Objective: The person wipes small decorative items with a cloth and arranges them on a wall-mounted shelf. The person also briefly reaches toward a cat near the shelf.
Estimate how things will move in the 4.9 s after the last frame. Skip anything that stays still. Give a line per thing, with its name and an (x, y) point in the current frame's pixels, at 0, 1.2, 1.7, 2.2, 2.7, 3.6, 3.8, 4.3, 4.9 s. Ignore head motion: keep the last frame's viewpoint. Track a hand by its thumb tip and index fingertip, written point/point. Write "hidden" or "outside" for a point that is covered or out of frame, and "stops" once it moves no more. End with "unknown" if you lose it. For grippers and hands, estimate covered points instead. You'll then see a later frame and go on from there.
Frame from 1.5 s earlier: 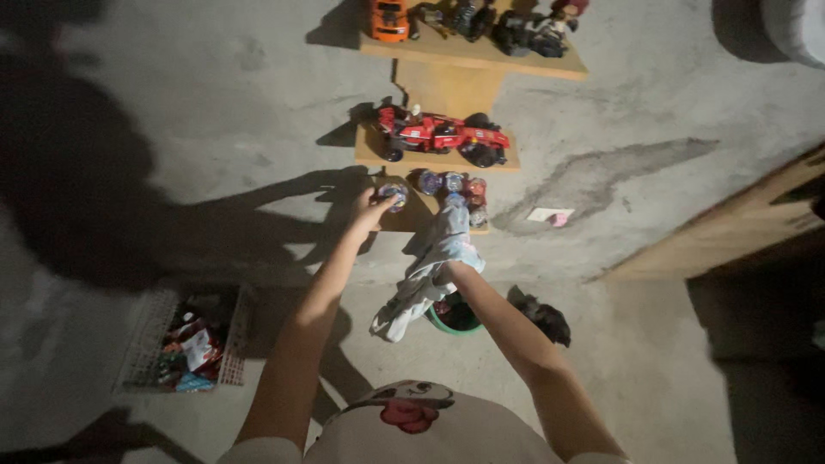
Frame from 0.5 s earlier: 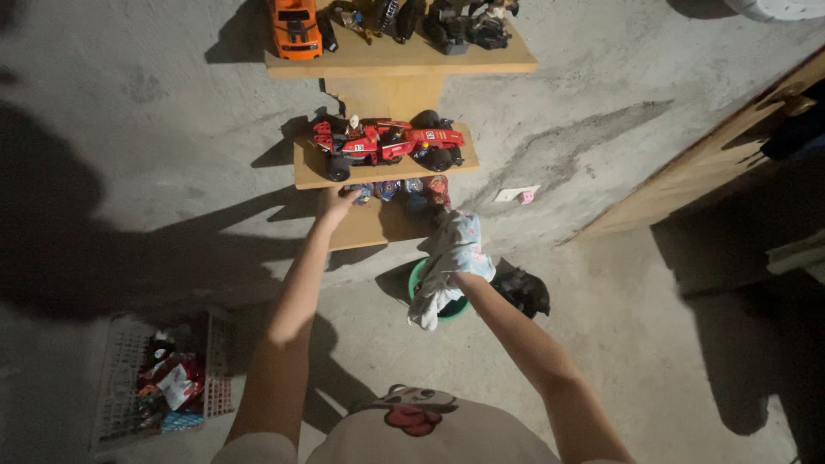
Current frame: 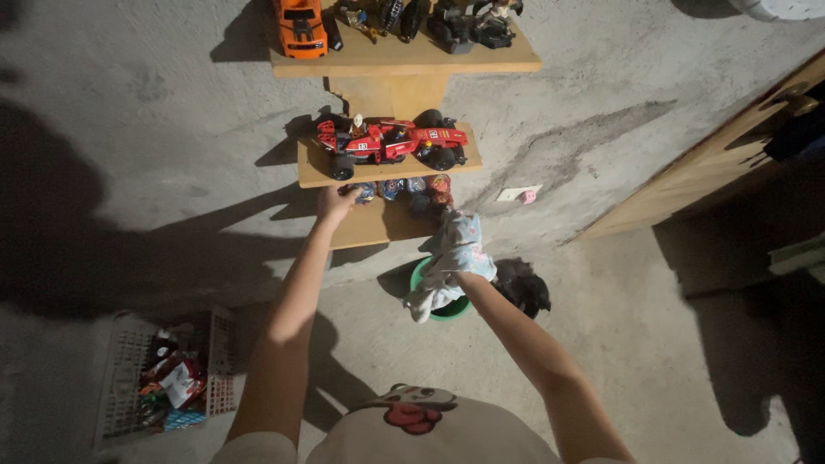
light blue patterned cloth: (451, 262) (219, 345) outside outside outside outside (85, 451) (245, 278) (349, 241)
blue and yellow spinning top: (363, 192) (317, 184) stops
dark red and black toy: hidden hidden hidden hidden hidden outside outside (183, 242) (305, 197)
left hand: (360, 191)/(354, 185) (84, 389)/(82, 376) outside unknown
right hand: (426, 253)/(438, 236) (158, 357)/(155, 345) outside outside outside outside outside (214, 218)/(180, 241) (329, 188)/(311, 186)

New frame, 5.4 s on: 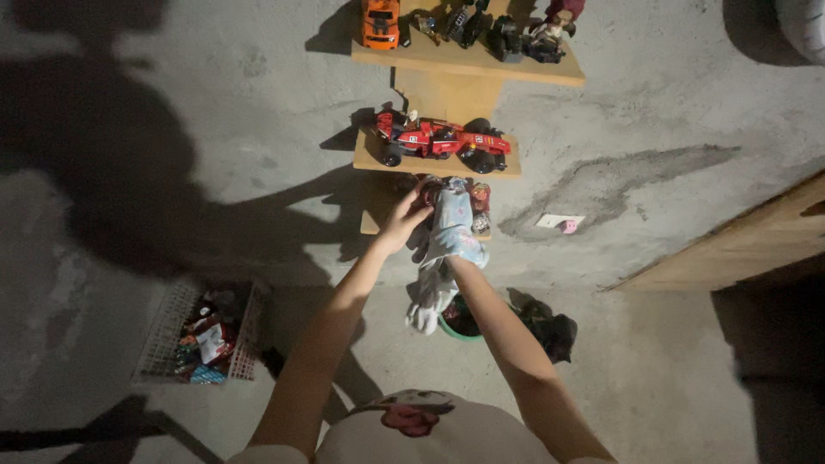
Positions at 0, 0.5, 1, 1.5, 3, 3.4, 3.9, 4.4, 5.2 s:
dark red and black toy: (429, 193) (414, 206) (422, 213) (424, 213) (434, 213) (427, 217) (432, 210) (424, 208) (418, 209)
left hand: (429, 211)/(425, 182) (393, 197)/(415, 190) (413, 204)/(417, 191) (435, 219)/(417, 196) (429, 211)/(431, 227) (423, 206)/(422, 232) (439, 219)/(422, 198) (435, 216)/(412, 196) (407, 202)/(424, 202)
right hand: (432, 209)/(435, 203) (445, 204)/(449, 192) (423, 222)/(425, 198) (431, 214)/(433, 201) (430, 214)/(429, 211) (426, 218)/(428, 209) (435, 214)/(437, 204) (430, 212)/(425, 208) (439, 206)/(438, 203)

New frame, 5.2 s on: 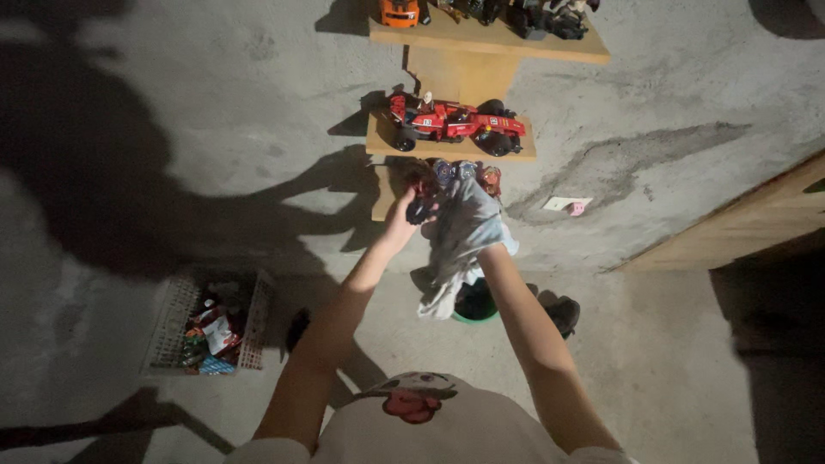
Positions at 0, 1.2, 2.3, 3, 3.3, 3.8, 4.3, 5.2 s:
light blue patterned cloth: (462, 236) (452, 236) (471, 238) (462, 247) (457, 245) (462, 246) (465, 243) (450, 252)
dark red and black toy: (421, 196) (419, 219) (434, 200) (441, 209) (440, 206) (438, 207) (435, 206) (425, 202)
left hand: (409, 189)/(426, 189) (411, 190)/(423, 209) (425, 207)/(422, 184) (427, 194)/(419, 187) (440, 205)/(429, 190) (445, 215)/(426, 188) (429, 202)/(425, 194) (431, 207)/(421, 199)
right hand: (443, 193)/(442, 190) (453, 181)/(442, 179) (472, 191)/(455, 190) (442, 199)/(435, 192) (437, 204)/(435, 195) (439, 194)/(435, 196) (458, 195)/(445, 195) (418, 214)/(415, 216)

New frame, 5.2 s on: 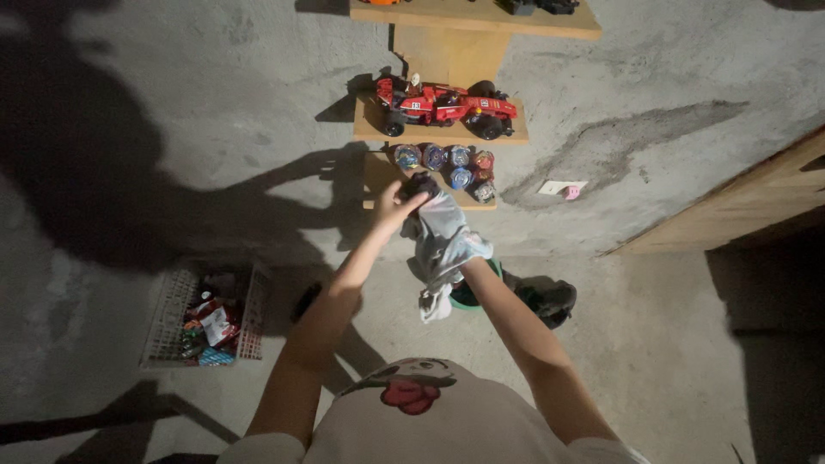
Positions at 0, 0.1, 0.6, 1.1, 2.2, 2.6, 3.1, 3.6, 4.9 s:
light blue patterned cloth: (445, 242) (443, 247) (446, 264) (452, 263) (449, 264) (449, 264) (447, 266) (443, 258) (450, 253)
dark red and black toy: (419, 192) (415, 195) (381, 162) (382, 162) (385, 162) (382, 164) (381, 165) (380, 172) (388, 183)
left hand: (424, 197)/(415, 189) (423, 206)/(416, 198) (385, 163)/(376, 149) (388, 161)/(378, 148) (389, 165)/(380, 148) (383, 167)/(375, 145) (384, 176)/(372, 146) (373, 184)/(378, 161) (380, 169)/(392, 167)
right hand: (411, 204)/(409, 207) (408, 211)/(406, 215) (427, 242)/(424, 238) (435, 249)/(429, 239) (431, 250)/(426, 233) (426, 251)/(420, 239) (428, 256)/(423, 240) (417, 250)/(413, 244) (433, 226)/(433, 220)

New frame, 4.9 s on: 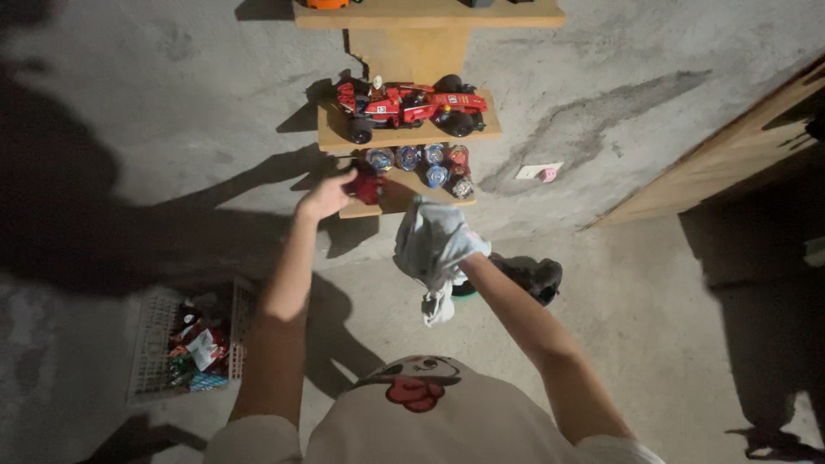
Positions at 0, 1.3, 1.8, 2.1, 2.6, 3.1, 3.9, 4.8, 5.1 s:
dark red and black toy: (363, 184) (357, 163) stops
left hand: (353, 171)/(365, 167) (362, 154)/(353, 140) (363, 157)/(355, 143) (363, 159)/(353, 143) (357, 160)/(348, 140) (355, 156)/(344, 137) (358, 156)/(347, 141) stops
right hand: (415, 223)/(414, 216) (410, 222)/(401, 210) (410, 234)/(403, 226) (409, 234)/(402, 229) (409, 233)/(402, 228) (412, 227)/(403, 225) (415, 231)/(406, 227) (412, 233)/(404, 224) (414, 221)/(410, 220)

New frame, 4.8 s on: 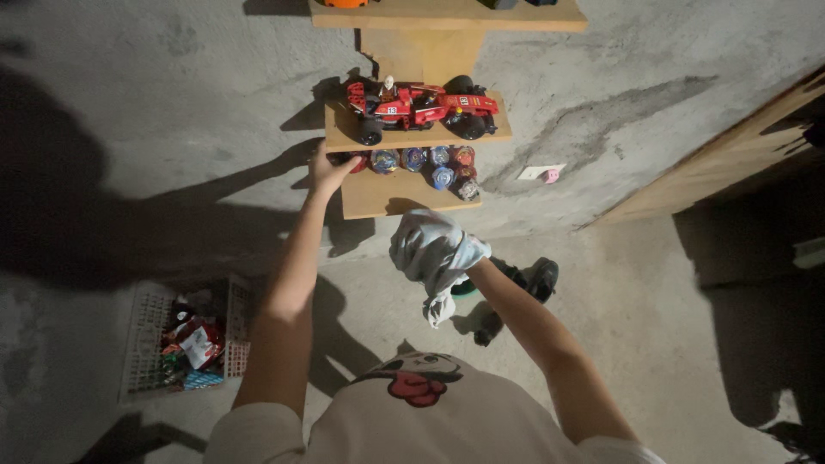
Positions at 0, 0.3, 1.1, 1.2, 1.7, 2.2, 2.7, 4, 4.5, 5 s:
light blue patterned cloth: (434, 254) (437, 244) (379, 225) (348, 222) (114, 292) outside outside outside outside (97, 344)
dark red and black toy: (352, 161) (356, 161) (324, 130) stops
left hand: (358, 159)/(338, 138) (361, 157)/(345, 138) (329, 167)/(332, 170) (288, 172)/(291, 161) outside outside unknown
right hand: (410, 233)/(403, 224) (413, 221)/(409, 220) (351, 198)/(350, 222) (323, 186)/(314, 213) (37, 273)/(39, 300) outside outside outside outside outside

